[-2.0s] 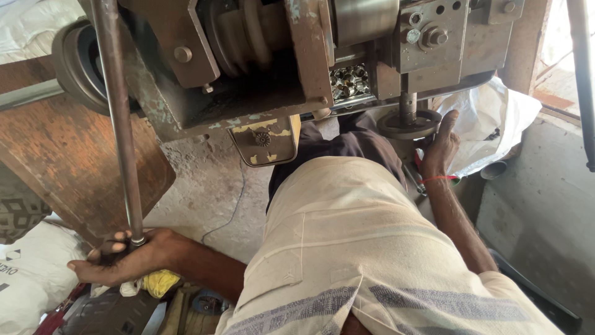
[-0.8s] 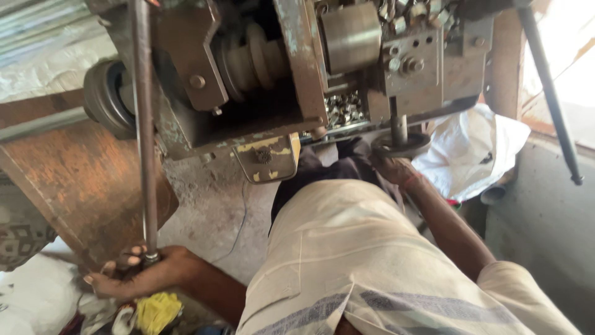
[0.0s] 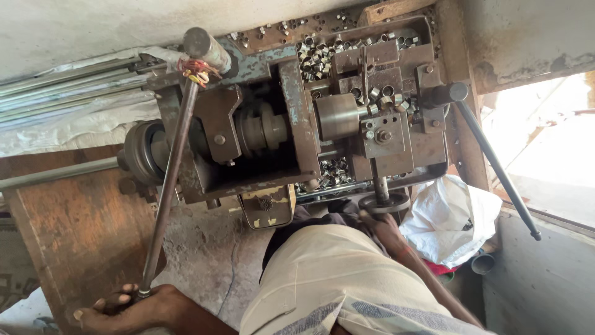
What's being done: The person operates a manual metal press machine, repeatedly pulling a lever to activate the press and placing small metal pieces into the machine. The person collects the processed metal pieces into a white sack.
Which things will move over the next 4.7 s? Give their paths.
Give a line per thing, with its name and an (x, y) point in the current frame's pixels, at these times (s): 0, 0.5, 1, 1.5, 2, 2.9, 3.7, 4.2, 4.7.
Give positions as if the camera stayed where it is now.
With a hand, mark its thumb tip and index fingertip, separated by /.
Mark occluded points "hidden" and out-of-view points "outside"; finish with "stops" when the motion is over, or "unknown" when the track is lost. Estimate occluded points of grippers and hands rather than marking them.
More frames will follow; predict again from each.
long steel lever: (169, 184) (171, 177) (176, 170) (173, 161) (163, 146) (155, 134) (143, 139) (144, 133) (148, 130)
round metal handwheel: (384, 202) (386, 203) (390, 200) (390, 186) (395, 171) (397, 157) (387, 145) (391, 155) (391, 158)
left hand: (75, 310)/(102, 299) (77, 308)/(102, 298) (79, 304)/(105, 292) (108, 291)/(93, 287) (82, 290)/(106, 278) (85, 286)/(104, 271) (88, 293)/(109, 274) (74, 286)/(97, 272) (76, 282)/(94, 269)
right hand: (368, 210)/(365, 214) (424, 191)/(399, 207) (362, 207)/(366, 202) (380, 201)/(376, 196) (397, 178)/(391, 174) (415, 155)/(400, 169) (385, 153)/(381, 147) (387, 162)/(386, 158) (432, 149)/(407, 163)

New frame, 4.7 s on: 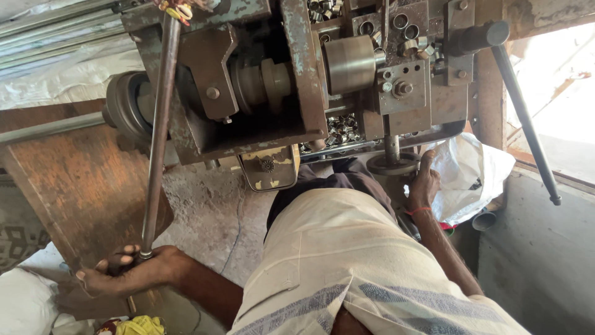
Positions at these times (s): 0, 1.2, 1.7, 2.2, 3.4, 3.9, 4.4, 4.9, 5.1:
left hand: (83, 278)/(101, 266) (90, 281)/(110, 265) (79, 280)/(99, 266) (79, 279)/(101, 264) (97, 281)/(110, 260) (80, 273)/(102, 263) stops
right hand: (432, 153)/(408, 168) (387, 177)/(385, 172) (393, 168)/(392, 163) (431, 154)/(407, 166) (380, 170)/(376, 164) (399, 169)/(394, 163) (430, 156)/(404, 163) (389, 168)/(385, 180) (366, 176)/(367, 175)

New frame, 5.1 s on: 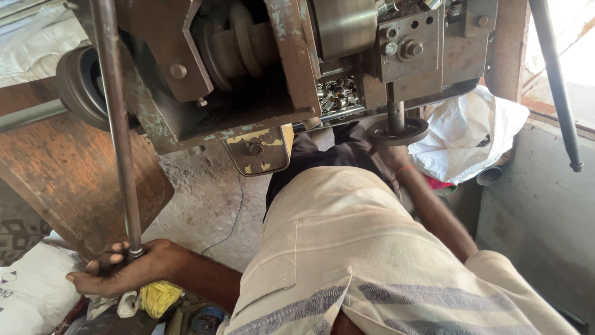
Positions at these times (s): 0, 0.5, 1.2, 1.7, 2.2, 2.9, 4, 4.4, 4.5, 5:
left hand: (72, 281)/(95, 266) (90, 283)/(105, 264) (72, 285)/(93, 267) (79, 282)/(87, 263) (74, 282)/(96, 265) (84, 282)/(108, 263) (73, 282)/(95, 266) (75, 283)/(100, 267) stops
right hand: (372, 145)/(373, 143) (397, 134)/(396, 131) (375, 150)/(374, 154) (447, 121)/(414, 137) (432, 129)/(407, 141) (391, 142)/(390, 137) (447, 118)/(414, 132) (437, 125)/(410, 140) (392, 145)/(391, 142) (386, 157)/(379, 156)

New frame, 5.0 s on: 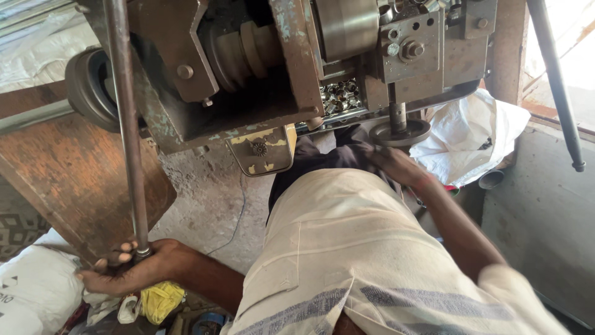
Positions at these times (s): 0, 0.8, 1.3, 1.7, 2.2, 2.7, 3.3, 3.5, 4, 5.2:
right hand: (388, 160)/(381, 159) (383, 148)/(382, 146) (441, 120)/(410, 129) (391, 139)/(386, 149) (388, 159)/(381, 161) (387, 151)/(383, 151) (448, 126)/(416, 132) (447, 120)/(413, 130) (371, 145)/(374, 146) (381, 146)/(380, 141)

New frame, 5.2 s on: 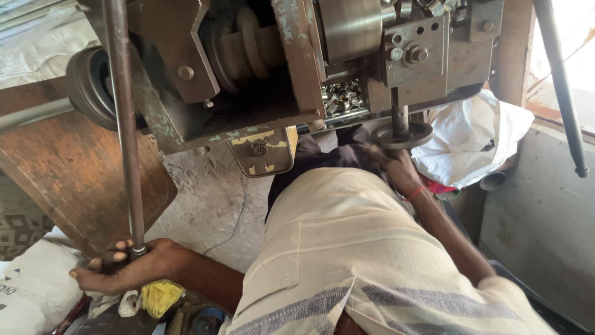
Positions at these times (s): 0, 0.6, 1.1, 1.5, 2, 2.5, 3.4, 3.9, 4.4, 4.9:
left hand: (72, 278)/(95, 264) (74, 278)/(97, 264) (75, 278)/(97, 263) (85, 279)/(104, 261) (72, 278)/(95, 265) (74, 279)/(101, 266) (74, 278)/(101, 266) (78, 278)/(100, 264) (70, 279)/(96, 268) (73, 279)/(97, 266)
right hand: (383, 147)/(381, 141) (454, 123)/(420, 139) (403, 137)/(401, 137) (397, 144)/(396, 141) (407, 141)/(404, 134) (448, 128)/(417, 135) (419, 141)/(409, 138) (388, 151)/(387, 138) (384, 143)/(380, 147) (451, 120)/(416, 127)

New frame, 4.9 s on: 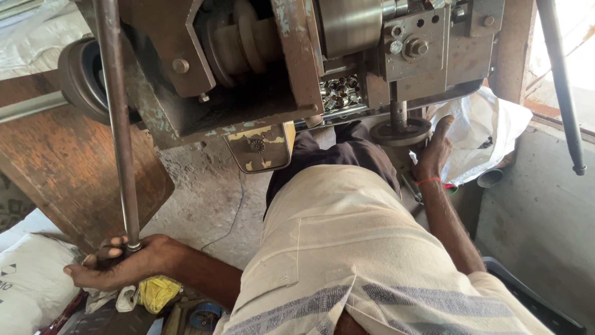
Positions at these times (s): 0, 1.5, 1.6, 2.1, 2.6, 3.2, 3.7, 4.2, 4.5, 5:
right hand: (451, 117)/(416, 124) (408, 134)/(406, 132) (386, 141)/(389, 135) (450, 118)/(415, 131) (460, 118)/(429, 137) (416, 134)/(405, 139) (391, 141)/(388, 137) (381, 150)/(375, 150) (451, 127)/(419, 131) (396, 139)/(390, 152)

